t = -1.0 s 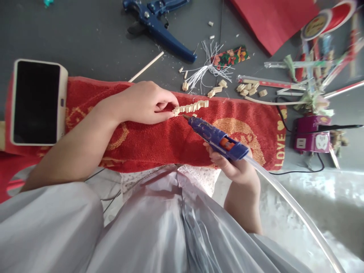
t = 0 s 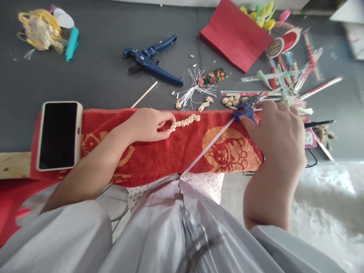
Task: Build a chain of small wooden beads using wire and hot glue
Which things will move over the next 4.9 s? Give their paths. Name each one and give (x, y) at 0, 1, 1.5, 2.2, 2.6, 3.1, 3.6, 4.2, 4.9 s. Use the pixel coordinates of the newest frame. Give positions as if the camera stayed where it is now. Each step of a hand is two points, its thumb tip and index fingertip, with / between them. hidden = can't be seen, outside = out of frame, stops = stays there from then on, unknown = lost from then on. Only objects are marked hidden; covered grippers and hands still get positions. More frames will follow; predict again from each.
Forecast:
small wooden bead cluster: (178, 105) (178, 105) (178, 105) (178, 135) (177, 135) (177, 135) (177, 136) (176, 136) (180, 134)
right hand: (240, 119)/(249, 109) (191, 103)/(183, 107) (181, 109)/(180, 108) (181, 139)/(179, 138) (181, 138)/(178, 137) (180, 137)/(177, 136) (181, 137)/(177, 136) (181, 137)/(175, 137) (181, 137)/(181, 133)

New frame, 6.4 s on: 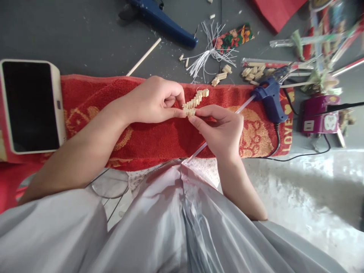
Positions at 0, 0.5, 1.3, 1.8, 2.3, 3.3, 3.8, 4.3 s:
small wooden bead cluster: (191, 112) (188, 116) (186, 118) (184, 117) (185, 118) (184, 118) (184, 117) (176, 109)
left hand: (184, 112)/(178, 108) (179, 116)/(177, 111) (179, 115)/(177, 112) (176, 115)/(175, 113) (179, 113)/(179, 112) (179, 114)/(176, 112) (178, 113)/(177, 111) (167, 105)/(176, 99)
right hand: (190, 116)/(192, 118) (188, 121)/(187, 117) (188, 120)/(185, 121) (185, 120)/(184, 121) (185, 120)/(183, 121) (186, 120)/(183, 120) (184, 119)/(182, 119) (196, 118)/(188, 120)

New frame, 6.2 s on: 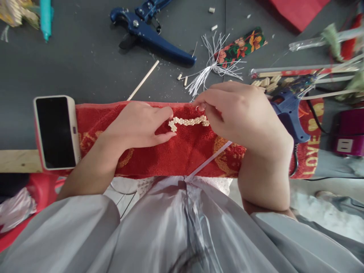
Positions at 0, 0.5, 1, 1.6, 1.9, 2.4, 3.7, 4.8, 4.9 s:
chain of wooden beads: (189, 121) (182, 121) (179, 121) (179, 122) (179, 122) (179, 122) (187, 117) (180, 100) (180, 100)
left hand: (169, 131)/(165, 123) (171, 130)/(162, 127) (168, 128)/(164, 127) (166, 126)/(163, 127) (167, 126)/(163, 127) (167, 127)/(162, 127) (166, 129)/(170, 123) (171, 119)/(167, 114) (171, 118)/(167, 113)

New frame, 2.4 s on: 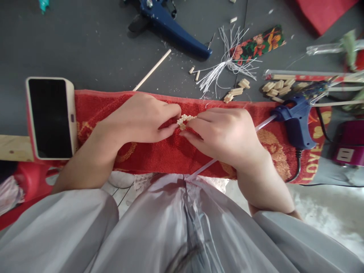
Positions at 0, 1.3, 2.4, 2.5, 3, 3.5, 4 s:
chain of wooden beads: (186, 118) (196, 113) (190, 95) (190, 95) (195, 94) (195, 96) (194, 97)
left hand: (173, 122)/(167, 122) (173, 124)/(176, 119) (178, 114)/(173, 109) (179, 114)/(174, 108) (177, 110)/(178, 101) (177, 114)/(178, 105) (176, 114)/(177, 108)
right hand: (191, 127)/(199, 137) (191, 126)/(199, 136) (194, 113)/(192, 116) (194, 113)/(192, 116) (190, 110)/(189, 108) (189, 110)/(189, 113) (191, 115)/(190, 118)

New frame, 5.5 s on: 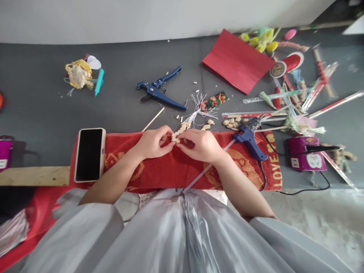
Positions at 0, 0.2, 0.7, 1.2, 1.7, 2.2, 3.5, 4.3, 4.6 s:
chain of wooden beads: (181, 130) (181, 130) (180, 129) (180, 127) (181, 125) (183, 122) (182, 126) (183, 131) (183, 126)
left hand: (171, 143)/(170, 138) (171, 143)/(170, 138) (171, 143)/(170, 138) (172, 141)/(170, 137) (172, 139)/(170, 135) (174, 137)/(174, 130) (176, 134)/(169, 136) (171, 136)/(169, 137) (171, 134)/(168, 135)
right hand: (179, 144)/(176, 140) (179, 143)/(175, 140) (179, 142)/(176, 140) (179, 141)/(176, 138) (178, 139)/(177, 136) (180, 137)/(177, 136) (179, 140)/(178, 139) (195, 117)/(188, 117) (188, 127)/(185, 119)

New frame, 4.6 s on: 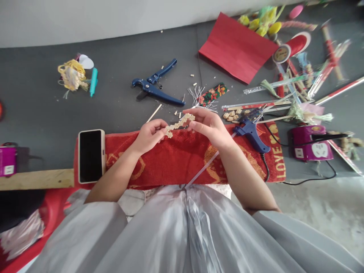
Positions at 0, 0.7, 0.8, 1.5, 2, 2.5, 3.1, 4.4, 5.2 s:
chain of wooden beads: (180, 123) (181, 122) (181, 122) (178, 120) (169, 108) (178, 117) (176, 116) (180, 117) (177, 113)
left hand: (169, 131)/(167, 132) (168, 131)/(167, 132) (168, 132)/(167, 133) (167, 129)/(163, 129) (160, 120)/(157, 124) (166, 128)/(162, 128) (163, 126)/(161, 128) (171, 128)/(169, 129) (173, 127)/(168, 130)
right hand: (185, 124)/(182, 115) (181, 121)/(190, 126) (181, 122)/(188, 125) (183, 132)/(186, 135) (182, 134)/(186, 141) (186, 118)/(189, 112) (221, 97)/(216, 100) (199, 109)/(202, 113) (175, 132)/(175, 129)

